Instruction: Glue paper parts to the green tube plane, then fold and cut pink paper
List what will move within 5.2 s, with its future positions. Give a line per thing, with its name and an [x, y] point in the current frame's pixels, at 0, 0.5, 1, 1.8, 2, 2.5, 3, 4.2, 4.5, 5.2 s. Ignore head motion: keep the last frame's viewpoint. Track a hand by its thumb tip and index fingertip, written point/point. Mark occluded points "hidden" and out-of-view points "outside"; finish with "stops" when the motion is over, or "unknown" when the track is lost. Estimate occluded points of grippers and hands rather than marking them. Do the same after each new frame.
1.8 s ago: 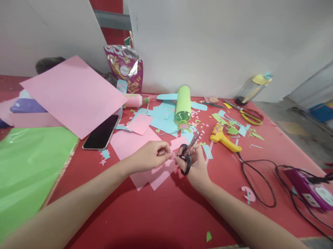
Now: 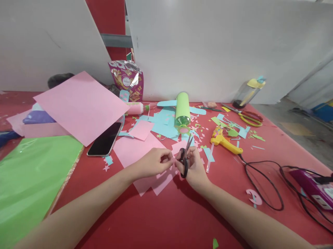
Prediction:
black-handled scissors: [185, 155] [181, 156] [177, 161] [175, 162] stops
small pink paper piece: [174, 160] [170, 146] [169, 144] [169, 145] [169, 146] [169, 146] [170, 146] [170, 149] stops
left hand: [174, 161]/[169, 167] [170, 147]/[167, 153] [170, 143]/[167, 150] [167, 148]/[168, 153] [167, 148]/[167, 153] [168, 148]/[169, 154] [169, 148]/[169, 155] [172, 151]/[170, 156] stops
right hand: [174, 163]/[187, 157] [178, 160]/[183, 158] [181, 171]/[176, 165] [176, 169]/[175, 166] [176, 169]/[176, 167] stops

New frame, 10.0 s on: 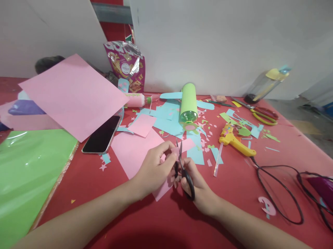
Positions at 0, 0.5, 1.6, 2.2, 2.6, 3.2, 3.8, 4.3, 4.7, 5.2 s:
black-handled scissors: [182, 168] [181, 168] [179, 168] [178, 169] [180, 166] [186, 163] [195, 157] [192, 158] [181, 167] [181, 167]
small pink paper piece: [176, 150] [176, 150] [173, 150] [171, 150] [170, 152] [176, 172] [182, 162] [177, 150] [172, 144] [174, 147]
left hand: [177, 152]/[176, 161] [176, 152]/[175, 161] [172, 151]/[170, 159] [169, 152]/[166, 159] [168, 155]/[162, 160] [170, 174]/[168, 181] [183, 162]/[180, 173] [177, 152]/[173, 162] [170, 144]/[168, 154] [174, 148]/[173, 160]
right hand: [183, 177]/[180, 172] [183, 177]/[181, 173] [178, 177]/[181, 173] [174, 182]/[180, 173] [173, 178]/[184, 169] [174, 175]/[189, 163] [183, 163]/[198, 158] [182, 166]/[193, 161] [186, 183]/[182, 169] [183, 178]/[181, 171]

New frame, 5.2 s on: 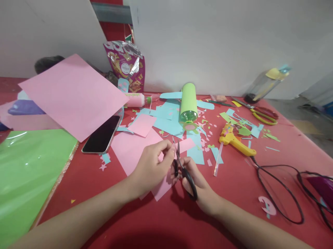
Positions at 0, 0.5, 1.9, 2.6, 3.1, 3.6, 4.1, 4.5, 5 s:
left hand: [174, 148]/[173, 160] [174, 149]/[171, 160] [176, 149]/[169, 164] [175, 150]/[169, 164] [174, 150]/[171, 163] [174, 149]/[170, 163] [173, 148]/[169, 161] [173, 148]/[164, 159] [169, 150]/[159, 158]
right hand: [183, 177]/[181, 171] [182, 176]/[181, 171] [181, 177]/[180, 172] [181, 178]/[180, 172] [179, 179]/[180, 172] [178, 179]/[181, 172] [181, 178]/[181, 173] [177, 178]/[181, 173] [174, 179]/[179, 173]

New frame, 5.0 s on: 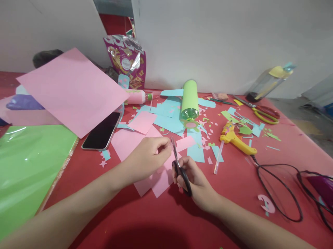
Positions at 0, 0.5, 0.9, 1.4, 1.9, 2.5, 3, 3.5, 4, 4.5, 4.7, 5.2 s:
black-handled scissors: [178, 165] [177, 165] [180, 163] [190, 160] [187, 161] [187, 160] [195, 154] [195, 155] [189, 158] [181, 165] stops
small pink paper piece: [172, 146] [170, 147] [170, 147] [178, 170] [178, 171] [176, 169] [181, 160] [181, 160] [175, 144] stops
left hand: [170, 147]/[160, 155] [167, 148]/[158, 155] [168, 150]/[156, 153] [172, 172]/[166, 179] [173, 171]/[162, 177] [170, 167]/[162, 174] [179, 162]/[177, 168] [182, 160]/[180, 170] [174, 144]/[169, 152] [172, 143]/[167, 151] [172, 145]/[167, 153] [173, 146]/[168, 155]
right hand: [174, 177]/[180, 171] [174, 177]/[179, 171] [174, 171]/[183, 167] [178, 173]/[192, 161] [174, 176]/[190, 161] [175, 175]/[190, 161] [183, 162]/[198, 155] [182, 162]/[198, 157] [183, 165]/[191, 161] [182, 176]/[183, 167] stops

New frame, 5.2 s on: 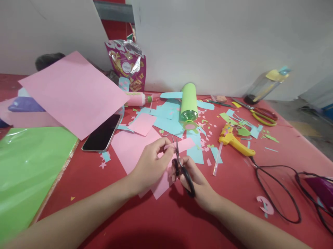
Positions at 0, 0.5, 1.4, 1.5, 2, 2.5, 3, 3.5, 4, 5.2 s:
black-handled scissors: [180, 165] [179, 165] [194, 157] [194, 157] [195, 156] [195, 156] [195, 156] [182, 160] [180, 165] [180, 165]
small pink paper piece: [172, 146] [173, 146] [180, 157] [180, 157] [182, 160] [182, 162] [183, 161] [172, 141] [172, 144] [173, 147]
left hand: [172, 148]/[167, 157] [172, 147]/[168, 158] [180, 157]/[176, 167] [180, 157]/[177, 167] [182, 161]/[177, 172] [181, 163]/[179, 173] [182, 161]/[181, 171] [171, 142]/[167, 151] [172, 144]/[169, 153] [174, 146]/[171, 158]
right hand: [179, 176]/[183, 171] [181, 174]/[182, 170] [183, 163]/[195, 159] [183, 164]/[195, 159] [184, 163]/[197, 158] [183, 165]/[198, 158] [183, 165]/[197, 158] [182, 169]/[186, 164] [185, 180]/[182, 169] [185, 175]/[183, 169]

